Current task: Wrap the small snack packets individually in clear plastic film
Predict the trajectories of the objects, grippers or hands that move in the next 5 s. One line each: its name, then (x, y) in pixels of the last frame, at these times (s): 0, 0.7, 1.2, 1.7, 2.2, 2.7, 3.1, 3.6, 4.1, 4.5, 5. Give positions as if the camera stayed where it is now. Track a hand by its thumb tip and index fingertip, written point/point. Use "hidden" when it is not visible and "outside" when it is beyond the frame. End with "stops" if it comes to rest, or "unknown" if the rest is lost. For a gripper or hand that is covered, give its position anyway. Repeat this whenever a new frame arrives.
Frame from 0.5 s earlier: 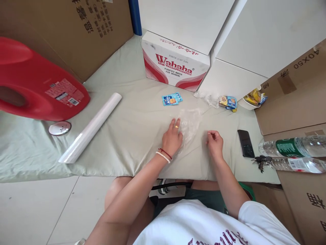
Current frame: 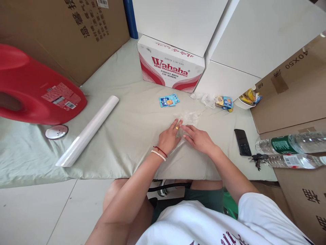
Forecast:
clear plastic film piece: (186, 125) (190, 129) (189, 133) (188, 137) (188, 141) (188, 137) (189, 137) (190, 134) (192, 134) (194, 136) (194, 136)
left hand: (179, 137)/(182, 120) (179, 134)/(175, 126) (184, 138)/(175, 123) (179, 133)/(173, 124) (179, 148)/(173, 126) (178, 152)/(175, 127) (176, 146)/(177, 127) (178, 146)/(176, 129) (180, 133)/(178, 124) (174, 130)/(176, 126) (181, 132)/(183, 126)
right hand: (186, 136)/(182, 128) (210, 133)/(204, 132) (202, 147)/(197, 142) (204, 139)/(201, 135) (198, 169)/(191, 159) (203, 132)/(201, 126) (188, 118)/(189, 115) (185, 104)/(189, 102) (188, 157)/(183, 148) (190, 162)/(186, 150) (188, 161)/(183, 149)

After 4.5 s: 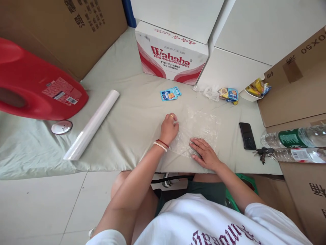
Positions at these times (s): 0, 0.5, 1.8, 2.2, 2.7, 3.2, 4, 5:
blue snack packet: (170, 95) (170, 95) (171, 95) (208, 112) (188, 125) (185, 125) (188, 130) (208, 148)
clear plastic film piece: (196, 130) (197, 129) (184, 129) (191, 132) (193, 132) (190, 134) (192, 136) (213, 143)
left hand: (175, 124)/(177, 120) (182, 126)/(185, 120) (182, 125)/(180, 119) (181, 127)/(180, 118) (179, 128)/(184, 117) (180, 127)/(182, 117) (179, 126)/(179, 118) (112, 218)/(100, 200)
right hand: (192, 156)/(188, 143) (190, 154)/(185, 142) (171, 98)/(173, 92) (208, 113)/(208, 108) (193, 129)/(187, 124) (193, 128)/(185, 120) (187, 136)/(187, 124) (235, 230)/(230, 229)

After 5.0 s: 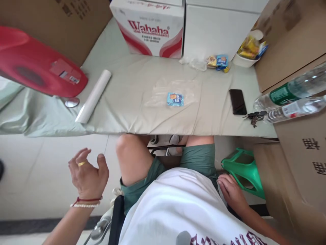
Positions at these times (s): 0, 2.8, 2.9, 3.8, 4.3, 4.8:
blue snack packet: (175, 100) (175, 100) (175, 100) (175, 100) (179, 106) (181, 112)
clear plastic film piece: (173, 95) (173, 95) (173, 95) (179, 103) (180, 100) (182, 105)
left hand: (105, 157)/(94, 143) (108, 192)/(113, 192) (108, 173)/(109, 174) (152, 122)/(157, 124) (170, 110)/(165, 118) (167, 109)/(166, 111)
right hand: (219, 185)/(215, 185) (222, 172)/(220, 176) (222, 150)/(218, 153) (197, 117)/(193, 110) (187, 113)/(183, 110) (187, 122)/(183, 124)

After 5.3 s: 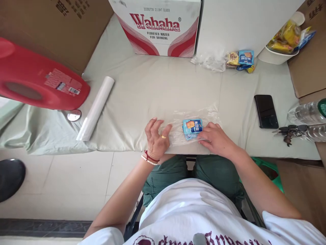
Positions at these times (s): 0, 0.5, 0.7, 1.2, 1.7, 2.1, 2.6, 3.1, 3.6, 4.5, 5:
blue snack packet: (193, 129) (192, 128) (193, 127) (194, 127) (194, 127) (194, 130) (191, 127) (190, 126) (191, 126) (186, 128) (204, 116)
clear plastic film piece: (194, 125) (190, 124) (190, 123) (190, 119) (192, 120) (183, 124) (187, 128) (195, 126) (199, 126) (185, 128) (204, 116)
left hand: (166, 131)/(169, 126) (175, 140)/(173, 132) (168, 133)/(166, 128) (171, 146)/(176, 141) (180, 138)/(189, 130) (181, 138)/(189, 129) (155, 124)/(161, 119) (178, 131)/(177, 130) (194, 137)/(200, 126) (162, 141)/(169, 139) (156, 133)/(159, 132)
right hand: (200, 140)/(198, 141) (199, 127)/(196, 124) (199, 128)/(196, 121) (199, 121)/(195, 116) (201, 105)/(196, 99) (191, 121)/(187, 124) (196, 135)/(184, 133) (196, 137)/(184, 134) (212, 123)/(215, 113) (175, 137)/(179, 128) (209, 121)/(199, 116)

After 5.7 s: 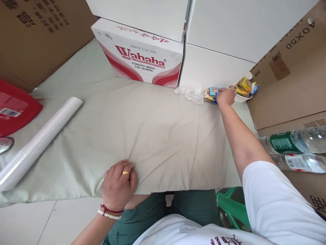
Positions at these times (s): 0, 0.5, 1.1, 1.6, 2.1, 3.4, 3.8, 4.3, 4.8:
crumpled plastic film wad: (197, 97) (194, 104) (226, 118) (226, 118) (205, 86) (196, 96) stops
clear plastic film piece: (190, 94) (199, 93) (197, 159) (160, 168) (159, 172) (155, 171) (150, 169) (163, 160) (163, 152)
left hand: (130, 169)/(134, 167) (130, 171)/(134, 168) (156, 172)/(161, 166) (145, 170)/(144, 163) (139, 171)/(138, 166) (139, 175)/(130, 163) (135, 171)/(132, 163) (135, 164)/(134, 166) (134, 171)/(145, 158)
right hand: (221, 91)/(217, 90) (198, 95)/(195, 97) (198, 167)/(196, 168) (214, 133)/(211, 131) (204, 92)/(206, 87) (175, 170)/(172, 164) (169, 170)/(170, 170) (190, 149)/(193, 149) (182, 154)/(182, 143)

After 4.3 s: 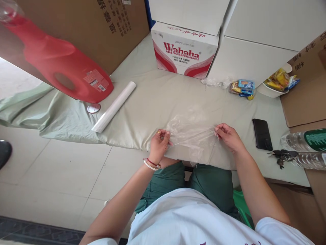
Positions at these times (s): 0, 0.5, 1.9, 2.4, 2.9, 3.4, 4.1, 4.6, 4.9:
crumpled plastic film wad: (225, 83) (225, 83) (225, 83) (223, 81) (213, 132) (203, 147) (203, 150) (203, 144) (207, 157)
left hand: (170, 131)/(168, 134) (167, 139)/(176, 131) (165, 139)/(168, 135) (164, 139)/(167, 136) (178, 134)/(181, 132) (197, 145)/(191, 142) (196, 144)/(191, 144) (189, 141)/(183, 141) (193, 143)/(189, 144)
right hand: (214, 127)/(216, 131) (207, 130)/(208, 122) unknown

